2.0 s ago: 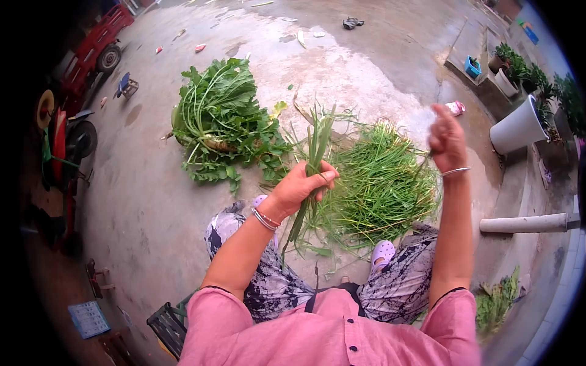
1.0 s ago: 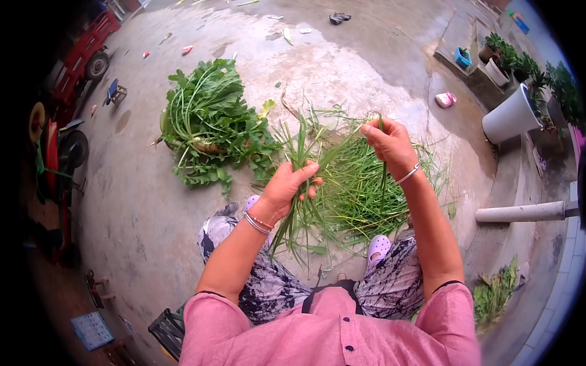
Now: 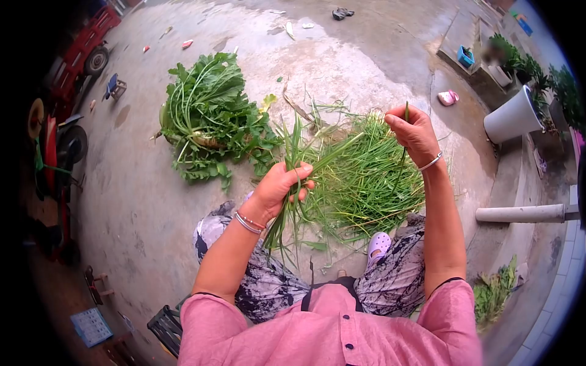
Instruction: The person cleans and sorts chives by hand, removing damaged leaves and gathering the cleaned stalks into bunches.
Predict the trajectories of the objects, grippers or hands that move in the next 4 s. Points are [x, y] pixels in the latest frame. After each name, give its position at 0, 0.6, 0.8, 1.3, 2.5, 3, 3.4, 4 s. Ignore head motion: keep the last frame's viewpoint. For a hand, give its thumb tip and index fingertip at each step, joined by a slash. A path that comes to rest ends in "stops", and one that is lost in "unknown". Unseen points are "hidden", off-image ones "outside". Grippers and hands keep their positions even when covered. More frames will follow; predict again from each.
loose bunch of untrimmed chives: [292, 179] [287, 172] [293, 176] [280, 170] [297, 175] [295, 174] [287, 173] [284, 172]
neat bunch of cleaned chives: [406, 139] [370, 153] [367, 149] [420, 119] [379, 151] [379, 152] [393, 148] [371, 149]
left hand: [308, 167]/[309, 171] [305, 165]/[304, 166] [311, 168]/[313, 168] [293, 158]/[295, 159] [315, 158]/[324, 175] [312, 153]/[321, 166] [306, 155]/[308, 164] [301, 155]/[304, 164]
right hand: [389, 119]/[389, 119] [348, 138]/[343, 135] [359, 119]/[351, 124] [469, 109]/[461, 109] [354, 129]/[353, 125] [355, 126]/[359, 136] [371, 119]/[375, 128] [346, 144]/[345, 143]

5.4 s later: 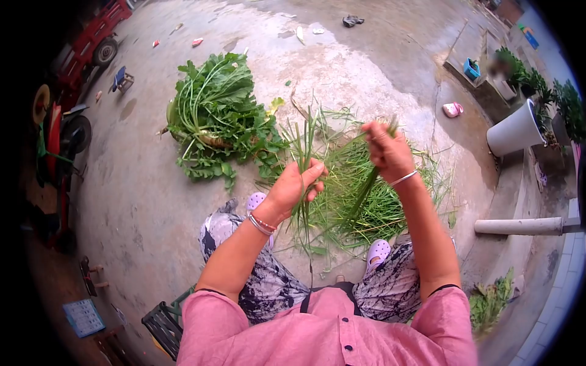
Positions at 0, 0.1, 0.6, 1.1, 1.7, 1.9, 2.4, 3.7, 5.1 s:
loose bunch of untrimmed chives: [303, 178] [302, 177] [301, 179] [314, 185] [308, 182] [309, 183] [317, 181] [321, 192] [318, 183]
neat bunch of cleaned chives: [375, 169] [394, 163] [424, 152] [369, 170] [416, 165] [412, 167] [382, 172] [370, 173] [394, 154]
left hand: [321, 165]/[323, 173] [321, 166]/[322, 174] [320, 167]/[322, 177] [336, 178]/[336, 187] [327, 172]/[329, 182] [328, 172]/[331, 182] [341, 182]/[346, 175] [343, 190]/[344, 197] [343, 169]/[347, 174]
right hand: [371, 124]/[363, 131] [407, 112]/[396, 117] [458, 115]/[450, 121] [358, 132]/[350, 139] [446, 115]/[437, 117] [432, 116]/[424, 119] [392, 120]/[383, 126] [372, 124]/[366, 131] [433, 111]/[425, 112]

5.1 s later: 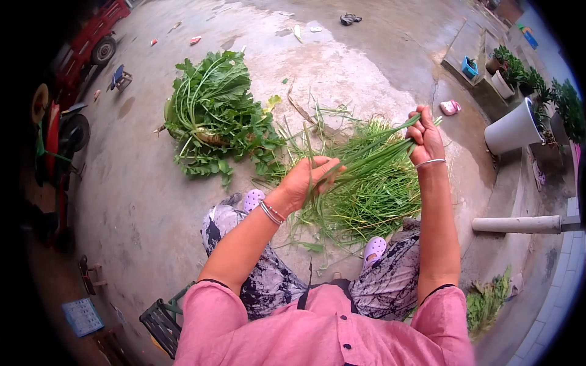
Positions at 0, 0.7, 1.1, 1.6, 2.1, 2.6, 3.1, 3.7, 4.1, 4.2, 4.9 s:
loose bunch of untrimmed chives: [313, 178] [310, 174] [294, 164] [289, 157] [296, 154] [281, 146] [292, 160] [309, 164] [296, 156] [293, 156] [302, 162]
neat bunch of cleaned chives: [389, 150] [382, 147] [402, 141] [419, 160] [354, 177] [369, 173] [376, 170] [364, 172] [394, 165] [395, 164] [376, 157]
left hand: [338, 164]/[342, 169] [331, 158]/[329, 161] [302, 139]/[300, 145] [288, 129]/[298, 134] [290, 128]/[308, 134] [269, 122]/[287, 126] [317, 150]/[319, 147] [329, 163]/[322, 159] [314, 147]/[313, 151] [307, 141]/[310, 146] [320, 151]/[331, 153]
right hand: [429, 107]/[420, 108] [420, 107]/[410, 108] [448, 105]/[439, 105] [436, 113]/[425, 113] [326, 166]/[329, 166] [338, 169]/[339, 167] [354, 147]/[349, 148] [347, 146]/[348, 148] [395, 126]/[396, 132] [399, 125]/[395, 131] [352, 152]/[349, 136]

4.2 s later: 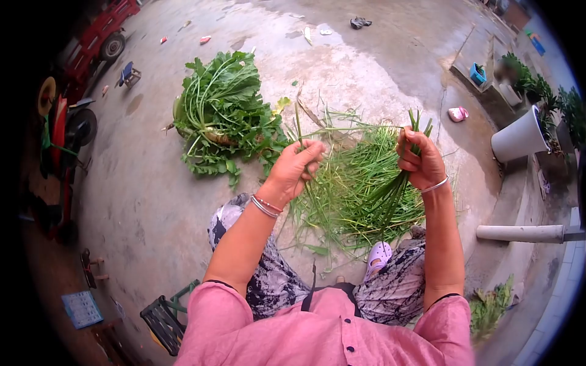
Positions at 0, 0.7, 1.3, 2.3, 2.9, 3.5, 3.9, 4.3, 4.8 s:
loose bunch of untrimmed chives: [303, 158] [312, 165] [324, 168] [325, 174] [332, 180] [301, 164] [297, 155] [301, 162] [321, 168]
neat bunch of cleaned chives: [405, 170] [387, 162] [399, 157] [357, 206] [380, 175] [447, 161] [394, 188] [359, 197] [376, 181]
left hand: [318, 144]/[321, 149] [331, 154]/[341, 156] [340, 164]/[344, 166] [346, 173]/[347, 176] [350, 179]/[352, 185] [303, 136]/[320, 140] [297, 129]/[301, 148] [301, 134]/[307, 153] [326, 149]/[329, 168]
right hand: [410, 131]/[406, 136] [363, 156]/[360, 140] [423, 115]/[417, 110] [357, 148]/[344, 157] [389, 127]/[383, 134] [500, 133]/[494, 133] [402, 140]/[393, 144] [345, 167]/[332, 171] [392, 128]/[376, 134]

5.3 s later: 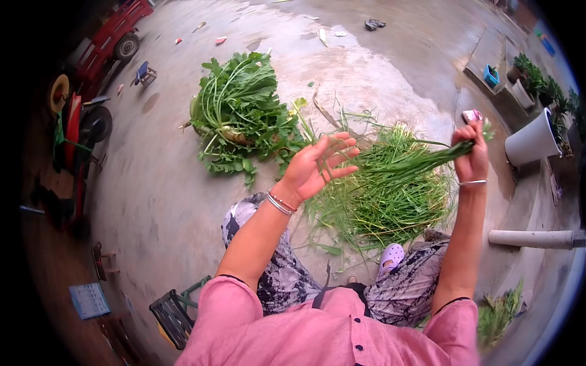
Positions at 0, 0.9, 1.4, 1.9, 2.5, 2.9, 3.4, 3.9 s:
loose bunch of untrimmed chives: [321, 160] [338, 169] [335, 167] [324, 158] [324, 158] [342, 168] [350, 175] [312, 142]
neat bunch of cleaned chives: [435, 157] [382, 185] [400, 176] [436, 169] [373, 200] [377, 191] [395, 177] [426, 161]
left hand: [324, 135]/[347, 136] [353, 171]/[358, 178] [347, 160]/[357, 163] [327, 134]/[349, 130] [330, 152]/[329, 165] [349, 179]/[348, 188] [357, 189]/[357, 195] [323, 140]/[333, 141]
right hand: [481, 121]/[476, 126] [365, 159]/[357, 161] [415, 124]/[407, 131] [464, 125]/[455, 124] [366, 162]/[355, 169] [371, 152]/[360, 156] [403, 133]/[388, 131] [409, 148]/[399, 152]

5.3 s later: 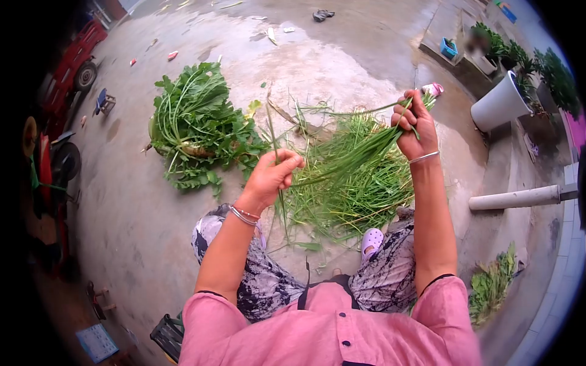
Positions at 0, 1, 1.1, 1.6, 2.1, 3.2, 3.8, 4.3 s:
loose bunch of untrimmed chives: [277, 167] [274, 165] [279, 165] [293, 163] [301, 177] [274, 184] hidden hidden
neat bunch of cleaned chives: [380, 142] [411, 131] [409, 130] [438, 133] [502, 272] [436, 259] hidden hidden
left hand: [297, 158]/[300, 163] [291, 152]/[294, 159] [296, 155]/[298, 161] [301, 156]/[303, 162] [313, 163]/[313, 167] [279, 171]/[277, 175] [276, 155]/[276, 155] [290, 225]/[297, 205]
right hand: [420, 91]/[410, 95] [464, 99]/[458, 103] [461, 99]/[457, 104] [492, 119]/[490, 123] [527, 253]/[523, 254] [446, 258]/[452, 258] [454, 183]/[452, 180] [332, 155]/[331, 152]

